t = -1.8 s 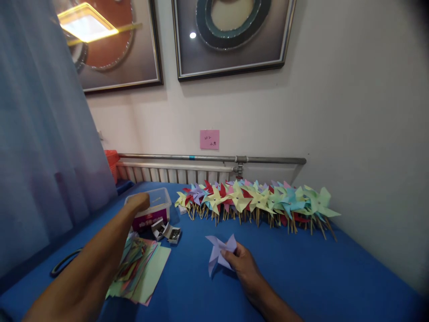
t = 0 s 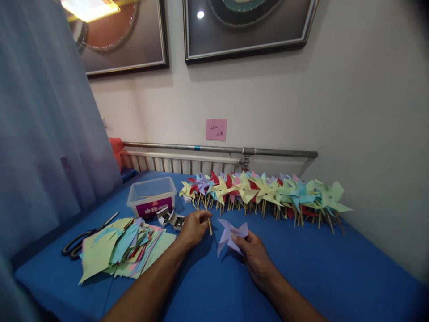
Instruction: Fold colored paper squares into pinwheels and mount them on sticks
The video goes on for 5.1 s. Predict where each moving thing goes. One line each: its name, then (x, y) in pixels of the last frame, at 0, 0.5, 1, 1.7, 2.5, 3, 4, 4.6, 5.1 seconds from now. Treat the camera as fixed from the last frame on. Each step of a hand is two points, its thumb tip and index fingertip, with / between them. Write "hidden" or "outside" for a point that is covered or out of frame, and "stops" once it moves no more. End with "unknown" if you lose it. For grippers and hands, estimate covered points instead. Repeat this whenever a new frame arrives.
thin wooden stick: (210, 225) (213, 213) hidden hidden hidden hidden hidden hidden hidden
left hand: (207, 222)/(212, 217) (208, 222)/(216, 220) (219, 238)/(225, 242) (220, 239)/(225, 244) stops

